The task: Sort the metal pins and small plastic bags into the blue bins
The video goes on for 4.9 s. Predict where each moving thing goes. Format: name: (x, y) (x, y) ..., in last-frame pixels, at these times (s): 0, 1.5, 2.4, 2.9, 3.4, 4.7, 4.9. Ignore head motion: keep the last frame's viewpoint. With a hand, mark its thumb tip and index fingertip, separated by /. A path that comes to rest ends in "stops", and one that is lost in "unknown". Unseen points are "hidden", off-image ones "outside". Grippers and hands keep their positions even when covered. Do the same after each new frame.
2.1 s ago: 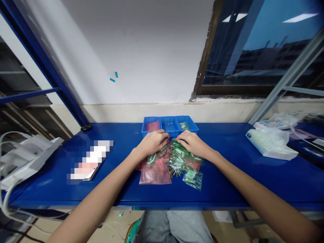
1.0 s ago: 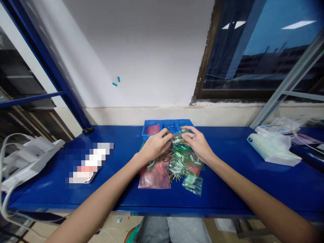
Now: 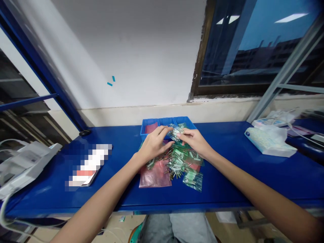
small green plastic bag: (176, 133) (185, 127) stops
left hand: (173, 141)/(174, 130) (165, 135)/(168, 132) (166, 146)/(169, 145) (169, 147)/(171, 147) (169, 138)/(171, 139) stops
right hand: (176, 135)/(181, 143) (189, 123)/(187, 121) (173, 149)/(171, 150) (175, 147)/(173, 148) (174, 143)/(172, 144) (175, 137)/(175, 142) (174, 137)/(174, 142)

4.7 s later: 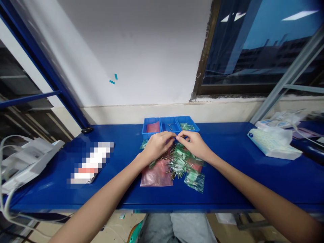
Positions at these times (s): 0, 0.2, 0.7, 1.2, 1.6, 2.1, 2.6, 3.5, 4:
small pink plastic bag: (156, 174) (156, 174) (156, 174) (156, 174) (156, 174) (156, 174) (157, 175) (152, 170) (154, 148)
left hand: (174, 139)/(177, 138) (173, 139)/(175, 138) (174, 137)/(177, 137) (172, 137)/(175, 136) (176, 136)/(174, 136) (155, 126)/(159, 123) (152, 184)/(152, 172) (137, 176)/(144, 173) (144, 153)/(145, 141)
right hand: (177, 137)/(177, 142) (177, 137)/(177, 141) (177, 138)/(177, 141) (177, 137)/(176, 138) (177, 137)/(176, 139) (173, 133)/(171, 134) (164, 174)/(155, 167) (166, 179)/(158, 159) (165, 152)/(165, 157)

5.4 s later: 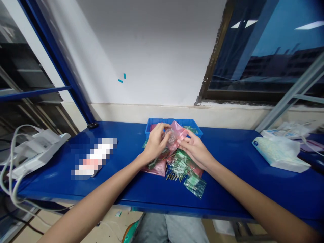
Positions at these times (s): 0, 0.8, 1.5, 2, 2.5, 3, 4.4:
small pink plastic bag: (175, 135) (183, 132) (173, 124) (158, 117) (166, 114) (168, 118) (158, 128)
left hand: (171, 132)/(173, 129) (180, 149)/(183, 135) (167, 123)/(165, 118) (149, 118)/(150, 111) (159, 129)/(157, 132) (161, 131)/(159, 132) (156, 127)/(156, 126)
right hand: (178, 139)/(178, 129) (184, 134)/(191, 122) (178, 128)/(177, 127) (163, 119)/(163, 106) (171, 117)/(169, 106) (172, 119)/(170, 109) (162, 126)/(162, 124)

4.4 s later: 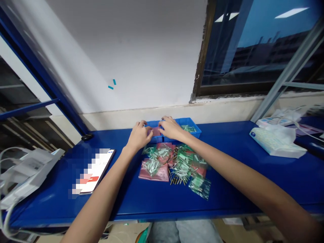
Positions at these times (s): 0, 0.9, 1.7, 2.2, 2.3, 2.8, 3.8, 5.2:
left hand: (154, 131)/(153, 130) (164, 136)/(168, 135) (164, 137)/(168, 135) (165, 136)/(168, 135) (165, 136)/(168, 135) (165, 137)/(167, 134) (176, 149)/(177, 150) (175, 150)/(178, 146)
right hand: (160, 129)/(159, 127) (183, 135)/(181, 135) (183, 134)/(181, 135) (185, 135)/(180, 135) (184, 134)/(180, 135) (184, 135)/(180, 135) (181, 145)/(179, 148) (179, 146)/(177, 147)

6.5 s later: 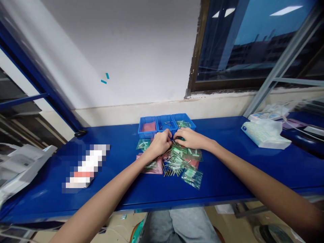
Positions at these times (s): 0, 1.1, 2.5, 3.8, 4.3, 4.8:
left hand: (167, 142)/(172, 138) (172, 134)/(174, 132) (175, 131)/(176, 132) (170, 131)/(170, 132) (170, 135)/(171, 135) (170, 129)/(169, 128)
right hand: (176, 140)/(174, 141) (176, 132)/(178, 139) (172, 134)/(173, 140) (172, 134)/(170, 136) (173, 132)/(170, 131) (172, 131)/(171, 131)

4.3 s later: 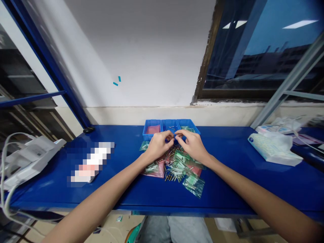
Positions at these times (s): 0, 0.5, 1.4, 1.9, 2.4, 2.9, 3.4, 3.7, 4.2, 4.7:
left hand: (174, 140)/(175, 139) (174, 133)/(174, 132) (172, 146)/(173, 147) (171, 146)/(172, 148) (169, 139)/(170, 141) (174, 138)/(175, 139) (172, 136)/(174, 133) (174, 135)/(170, 137) (177, 142)/(173, 144) (173, 137)/(175, 132)
right hand: (177, 137)/(174, 136) (176, 135)/(175, 136) (179, 144)/(177, 147) (178, 144)/(177, 147) (178, 142)/(175, 144) (178, 137)/(177, 139) (177, 138)/(176, 140) (176, 140)/(175, 142) (178, 138)/(177, 140) (176, 141)/(176, 145)

